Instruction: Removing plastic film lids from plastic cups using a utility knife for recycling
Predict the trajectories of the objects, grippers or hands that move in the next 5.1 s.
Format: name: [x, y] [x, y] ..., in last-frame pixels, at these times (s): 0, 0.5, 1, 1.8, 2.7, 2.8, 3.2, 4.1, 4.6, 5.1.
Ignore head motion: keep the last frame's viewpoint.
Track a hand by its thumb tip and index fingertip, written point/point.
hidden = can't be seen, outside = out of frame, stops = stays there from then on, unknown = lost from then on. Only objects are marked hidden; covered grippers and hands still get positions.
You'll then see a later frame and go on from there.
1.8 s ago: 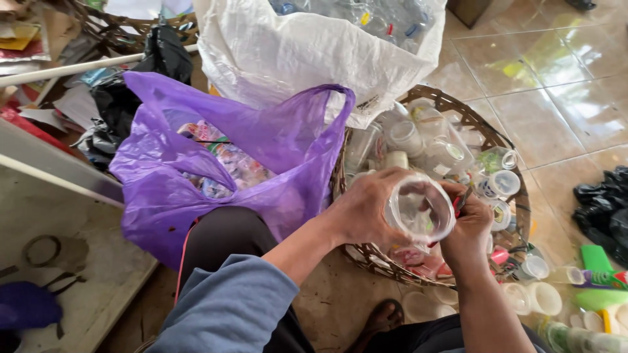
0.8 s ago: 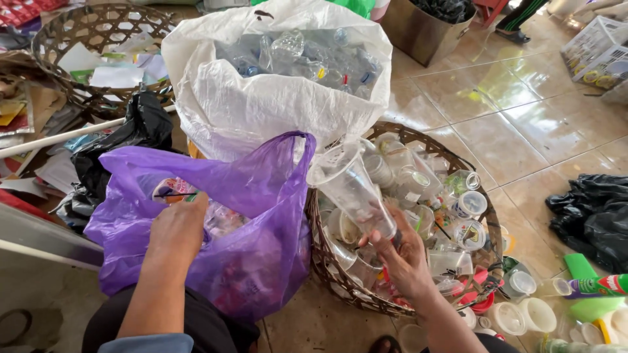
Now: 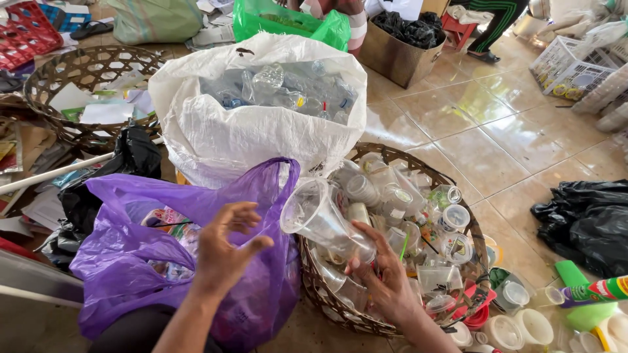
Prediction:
clear plastic cup: [325, 222] [303, 245] [298, 235] [309, 253] [326, 265] [330, 270] [328, 277] [318, 273] [319, 295] [318, 304]
red utility knife: [365, 267] [357, 274] [358, 272] [374, 260] [375, 277] [367, 278] [367, 283] [409, 274] [400, 251] [294, 225]
left hand: [271, 240]/[257, 208] [312, 271]/[303, 224] [306, 257]/[293, 209] [323, 277]/[307, 230] [320, 293]/[332, 236] [324, 302]/[340, 239] [339, 318]/[343, 247] [328, 274]/[342, 244] [314, 331]/[348, 269] [300, 350]/[334, 296]
right hand: [350, 259]/[354, 223] [327, 279]/[336, 244] [325, 284]/[338, 235] [373, 273]/[364, 242] [350, 272]/[344, 251] [349, 280]/[336, 263] [347, 294]/[347, 290] [374, 274]/[371, 283] [400, 231]/[395, 235] [275, 231]/[272, 223]

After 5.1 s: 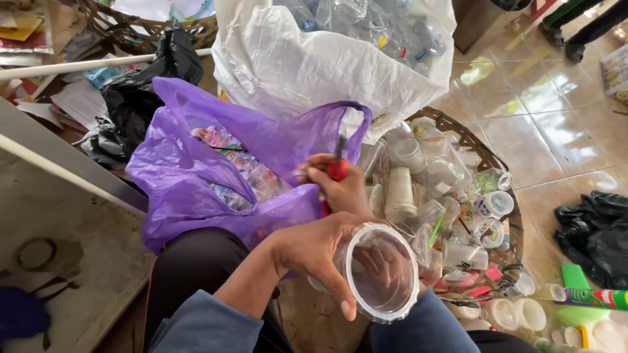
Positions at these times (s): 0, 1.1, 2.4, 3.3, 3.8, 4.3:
clear plastic cup: [373, 272] [357, 248] [353, 248] [368, 243] stops
red utility knife: [335, 173] [413, 244] [400, 268] [389, 236] [392, 232] [388, 222]
left hand: [347, 316]/[391, 267] [367, 287]/[368, 240] [366, 288]/[368, 235] [380, 281]/[367, 228] [391, 286]/[375, 226] [393, 286]/[376, 223]
right hand: [312, 175]/[310, 164] [431, 250]/[413, 246] [407, 277]/[408, 265] [378, 236]/[382, 232] [381, 229]/[386, 227] [379, 223]/[379, 225]

